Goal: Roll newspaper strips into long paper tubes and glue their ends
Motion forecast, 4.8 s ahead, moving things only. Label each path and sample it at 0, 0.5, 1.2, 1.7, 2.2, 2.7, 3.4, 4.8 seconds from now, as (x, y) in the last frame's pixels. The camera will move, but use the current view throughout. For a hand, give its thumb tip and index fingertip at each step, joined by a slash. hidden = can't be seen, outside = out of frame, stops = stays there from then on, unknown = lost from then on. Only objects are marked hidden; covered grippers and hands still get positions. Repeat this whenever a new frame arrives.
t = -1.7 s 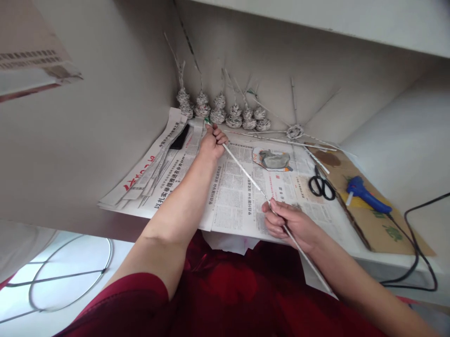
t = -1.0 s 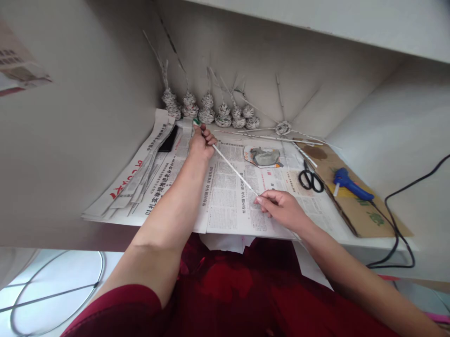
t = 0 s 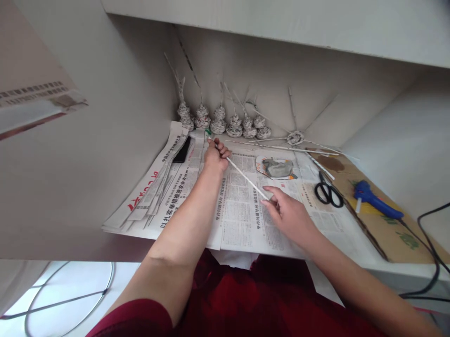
long rolled newspaper tube: (269, 200) (267, 204) (274, 196) (269, 200) (265, 213) (272, 202) (273, 208) (276, 215)
left hand: (210, 138)/(218, 141) (213, 139)/(219, 142) (212, 138)/(220, 142) (217, 139)/(225, 143) (219, 136)/(225, 143) (218, 139)/(225, 145) (217, 138)/(226, 145) (214, 139)/(222, 145)
right hand: (264, 203)/(262, 195) (267, 203)/(263, 213) (271, 198)/(269, 201) (263, 200)/(263, 202) (260, 193)/(265, 210) (260, 189)/(260, 200) unknown

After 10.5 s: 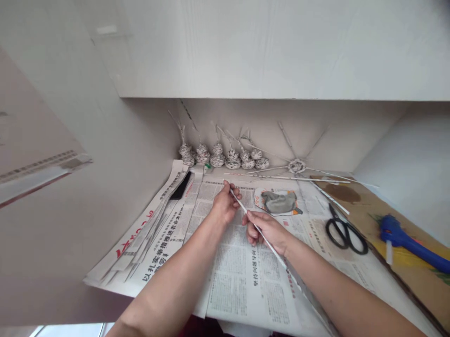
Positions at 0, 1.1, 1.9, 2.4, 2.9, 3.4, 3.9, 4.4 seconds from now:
long rolled newspaper tube: (276, 254) (279, 259) (282, 264) (283, 260) (287, 261) (280, 257) (282, 255) (276, 254)

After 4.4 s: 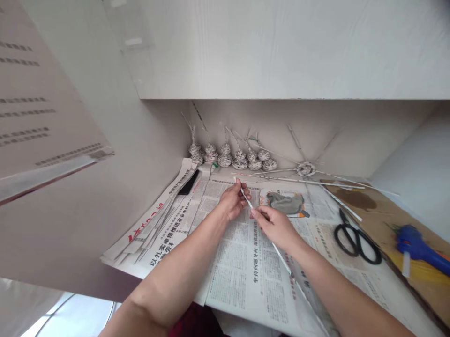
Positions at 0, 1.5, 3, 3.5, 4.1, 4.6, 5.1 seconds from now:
long rolled newspaper tube: (278, 253) (286, 264) (296, 268) (295, 266) (294, 266) (294, 271) (297, 275)
left hand: (239, 178)/(246, 186) (248, 180)/(252, 191) (256, 187)/(258, 196) stops
right hand: (252, 209)/(254, 220) (252, 209)/(252, 219) (259, 203)/(257, 215) (257, 206)/(258, 216) (258, 204)/(261, 216) stops

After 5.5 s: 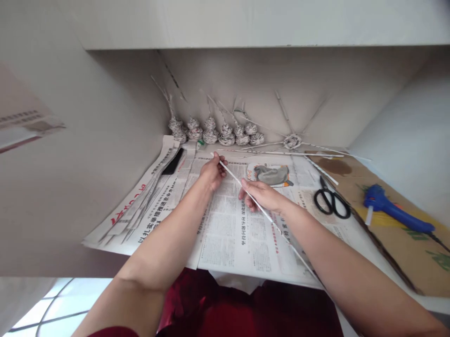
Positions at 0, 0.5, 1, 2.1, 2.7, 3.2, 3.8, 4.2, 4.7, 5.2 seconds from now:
long rolled newspaper tube: (269, 219) (271, 226) (261, 232) (261, 226) (271, 229) (274, 227) (279, 227) (279, 225) (276, 234) (278, 231)
left hand: (218, 151)/(224, 159) (209, 151)/(213, 157) (205, 150)/(208, 156) (211, 150)/(216, 155) (239, 159)/(245, 165) (245, 161)/(250, 168) (246, 163)/(251, 169) (246, 163)/(252, 168) (253, 170)/(253, 175) (256, 170)/(256, 175)
right hand: (241, 181)/(242, 198) (236, 184)/(237, 202) (232, 187)/(237, 209) (232, 187)/(235, 201) (241, 177)/(240, 189) (241, 177)/(243, 187) (241, 177)/(244, 187) (246, 174)/(250, 186) (247, 175)/(247, 169) (253, 178)/(247, 169)

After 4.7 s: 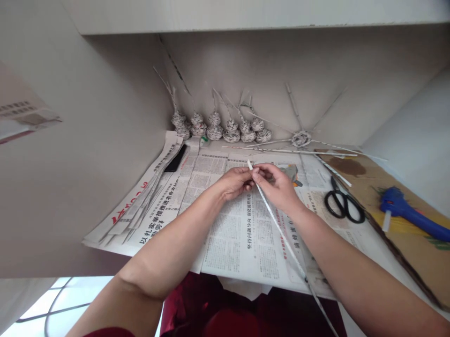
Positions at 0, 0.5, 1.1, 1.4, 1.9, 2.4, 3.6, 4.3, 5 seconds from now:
left hand: (261, 170)/(260, 175) (264, 170)/(263, 175) (269, 175)/(265, 183) (271, 178)/(266, 185) (269, 180)/(265, 178) (269, 178)/(264, 179) (245, 161)/(249, 161) (245, 161)/(249, 162) (240, 158)/(243, 160)
right hand: (255, 176)/(255, 168) (260, 179)/(255, 169) (260, 173)/(261, 176) (262, 174)/(264, 176) (262, 172)/(268, 176) (262, 171)/(266, 174) (252, 175)/(249, 187) stops

